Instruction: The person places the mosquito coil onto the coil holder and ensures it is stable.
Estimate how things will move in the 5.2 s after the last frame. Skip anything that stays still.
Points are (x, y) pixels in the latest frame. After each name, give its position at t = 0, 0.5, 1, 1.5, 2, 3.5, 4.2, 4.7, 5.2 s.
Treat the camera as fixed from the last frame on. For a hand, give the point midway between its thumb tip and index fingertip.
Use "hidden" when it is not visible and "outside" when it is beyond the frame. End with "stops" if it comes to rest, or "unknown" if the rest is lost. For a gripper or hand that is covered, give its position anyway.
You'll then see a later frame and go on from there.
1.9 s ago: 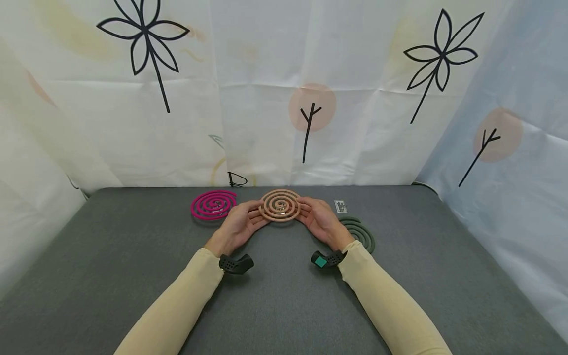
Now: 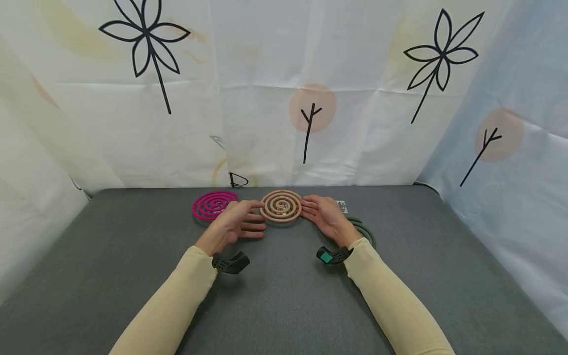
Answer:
left hand: (257, 207) (257, 200) (262, 196) (265, 191) (281, 199) (318, 227) (343, 230) stops
right hand: (304, 197) (306, 196) (313, 190) (318, 184) (331, 187) (370, 219) (368, 219) stops

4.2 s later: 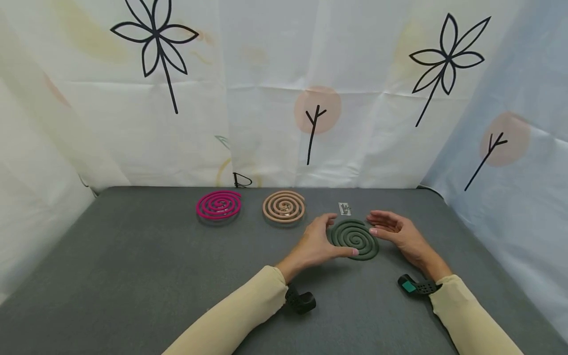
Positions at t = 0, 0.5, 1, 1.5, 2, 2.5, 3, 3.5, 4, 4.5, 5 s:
right hand: (371, 222) (370, 223) (369, 224) (367, 225) stops

